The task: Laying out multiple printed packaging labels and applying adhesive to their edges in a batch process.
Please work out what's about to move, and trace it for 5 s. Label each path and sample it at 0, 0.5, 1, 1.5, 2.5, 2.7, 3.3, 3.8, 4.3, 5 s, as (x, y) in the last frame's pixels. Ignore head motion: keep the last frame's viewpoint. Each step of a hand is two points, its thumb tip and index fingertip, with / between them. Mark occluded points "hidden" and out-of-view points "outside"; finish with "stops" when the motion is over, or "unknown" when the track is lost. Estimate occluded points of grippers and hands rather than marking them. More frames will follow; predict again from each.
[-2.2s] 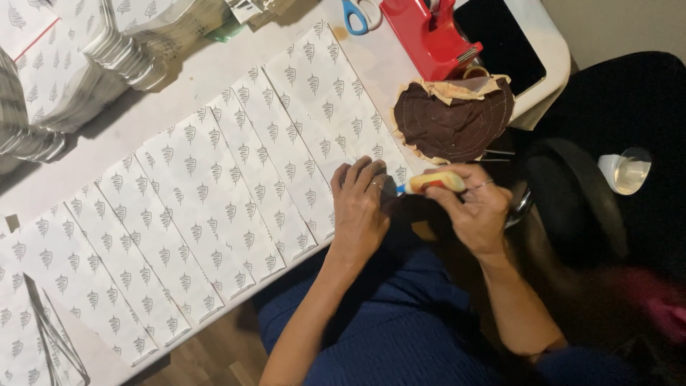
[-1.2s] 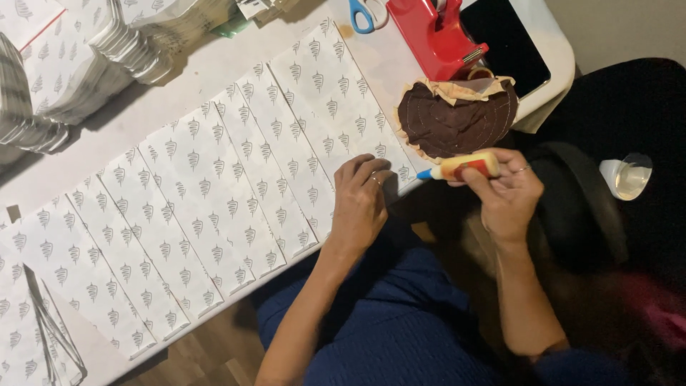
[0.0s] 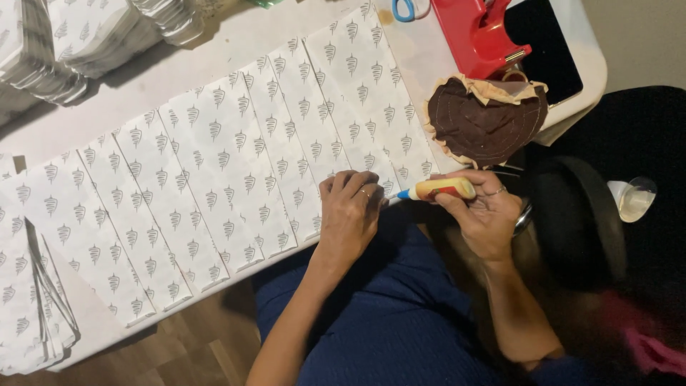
yellow glue bottle with blue nozzle: (439, 190) (437, 186) (395, 203) (388, 206) (385, 206) (351, 219) (357, 216) (323, 232) (321, 232) (300, 239)
left hand: (380, 198)/(380, 190) (363, 198)/(380, 192) (341, 222)/(342, 211) (349, 225)/(342, 209) (300, 227)/(305, 226) (308, 242)/(306, 230) (311, 237)/(304, 230) (291, 236)/(304, 227) (264, 249)/(263, 247) (275, 263)/(259, 244)
right hand: (440, 192)/(453, 171) (428, 191)/(438, 172) (387, 210)/(396, 187) (382, 210)/(387, 192) (384, 212)/(393, 189) (344, 227)/(349, 205) (353, 224)/(357, 203) (320, 238)/(322, 218) (317, 240)/(319, 220) (299, 245)/(296, 227)

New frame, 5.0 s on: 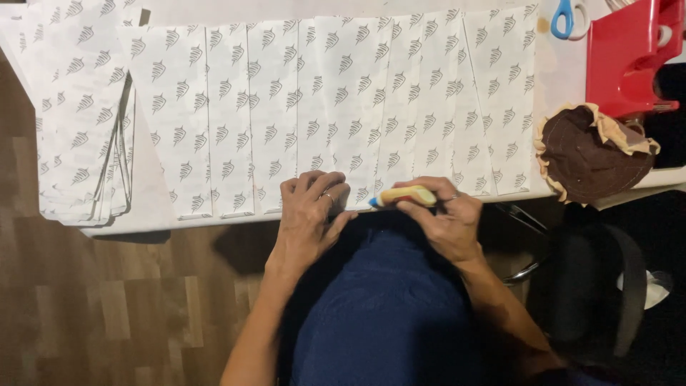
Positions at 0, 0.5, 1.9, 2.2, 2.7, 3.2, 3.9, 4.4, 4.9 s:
yellow glue bottle with blue nozzle: (405, 196) (378, 200) (345, 201) (330, 201) (339, 201) (371, 194) (273, 207) (305, 205) (315, 201)
left hand: (356, 213)/(349, 189) (336, 195)/(347, 188) (310, 213)/(297, 196) (310, 216)/(297, 197) (307, 196)/(298, 194) (278, 195)/(278, 192) (267, 225)/(259, 204) (270, 207)/(259, 204) (250, 207)/(260, 203)
right hand: (401, 202)/(407, 184) (372, 208)/(381, 189) (339, 209)/(344, 189) (324, 210)/(325, 191) (335, 208)/(340, 189) (371, 198)/(380, 177) (270, 215)/(269, 196) (301, 212)/(304, 192) (311, 208)/(312, 189)

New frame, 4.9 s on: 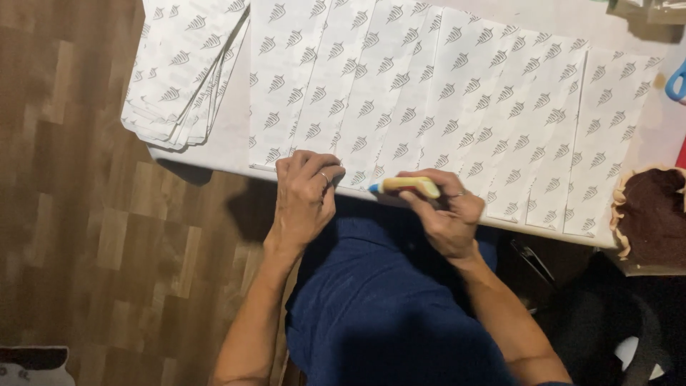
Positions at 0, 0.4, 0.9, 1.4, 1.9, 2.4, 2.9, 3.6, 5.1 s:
yellow glue bottle with blue nozzle: (407, 187) (374, 175) (318, 165) (357, 170) (349, 169) (323, 163) (318, 158) (291, 156) (302, 162)
left hand: (331, 175)/(344, 174) (306, 169)/(301, 163) (293, 190)/(300, 164) (303, 178)/(300, 162) (288, 178)/(302, 164) (280, 168)/(300, 163) (254, 162)/(247, 152) (249, 181)/(245, 153) (246, 170)/(245, 152)
right hand: (399, 193)/(409, 174) (368, 182)/(378, 162) (309, 173)/(313, 156) (347, 178)/(355, 158) (338, 177)/(341, 159) (312, 171)/(317, 151) (305, 167)/(311, 145) (276, 168)/(276, 151) (284, 171)/(281, 153)

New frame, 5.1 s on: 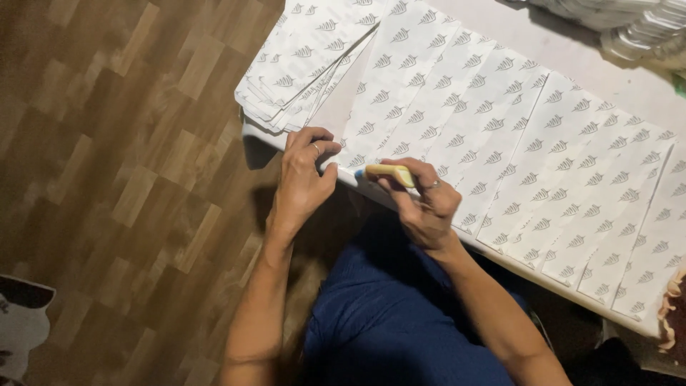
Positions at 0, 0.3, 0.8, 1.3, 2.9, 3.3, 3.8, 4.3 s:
yellow glue bottle with blue nozzle: (388, 174) (369, 166) (480, 185) outside hidden outside stops
left hand: (333, 167)/(338, 150) (329, 164)/(338, 150) (326, 166)/(343, 150) (434, 222)/(466, 222) (496, 297)/(481, 284) (541, 370)/(509, 332) (659, 323)/outside (664, 328)/(657, 322)
right hand: (384, 178)/(392, 161) (369, 172)/(377, 154) (499, 187)/(511, 165) outside unknown

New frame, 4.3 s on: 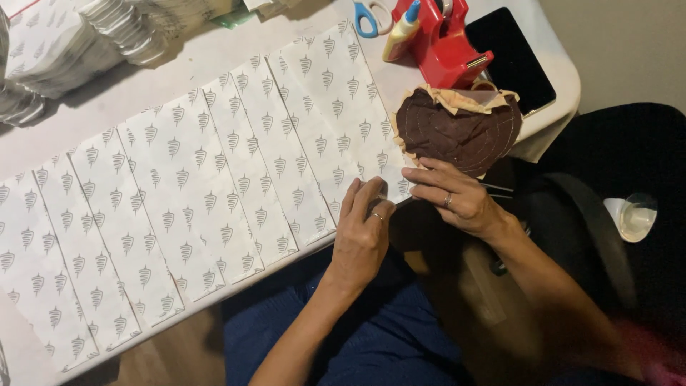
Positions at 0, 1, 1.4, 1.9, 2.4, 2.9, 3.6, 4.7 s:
left hand: (395, 202)/(388, 203) (380, 198)/(382, 196) (386, 200)/(380, 194) (397, 194)/(380, 192) (383, 207)/(388, 195) (339, 232)/(334, 221) (352, 225)/(347, 228) (362, 210)/(341, 206)
right hand: (415, 193)/(409, 191) (406, 172)/(413, 168) (401, 176)/(413, 169) (406, 174)/(412, 169) (408, 179)/(413, 168) (362, 223)/(354, 205) (368, 218)/(368, 216) (363, 200)/(365, 196)

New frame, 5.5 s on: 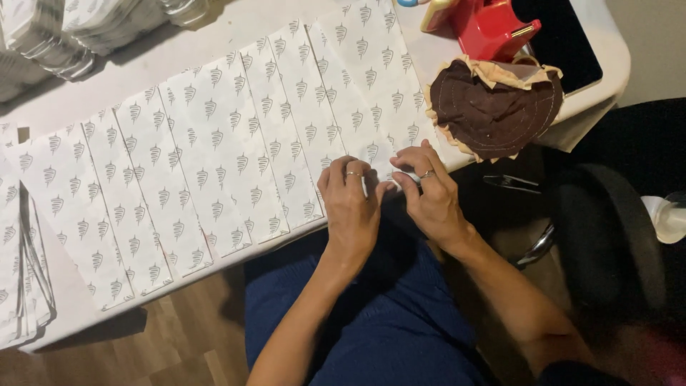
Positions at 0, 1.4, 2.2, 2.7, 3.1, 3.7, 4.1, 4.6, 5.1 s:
left hand: (388, 181)/(369, 173) (335, 214)/(329, 207) (334, 211)/(331, 214) (334, 206)/(323, 207) (331, 203)/(325, 202) (328, 207)/(323, 196) (339, 196)/(328, 192) (327, 208)/(327, 194) (303, 227)/(304, 216)
right hand: (391, 172)/(396, 164) (353, 206)/(347, 198) (352, 202)/(354, 201) (343, 200)/(350, 187) (346, 192)/(349, 187) (334, 196)/(342, 182) (344, 190)/(345, 182) (333, 198)/(344, 183) (349, 185)/(338, 187)

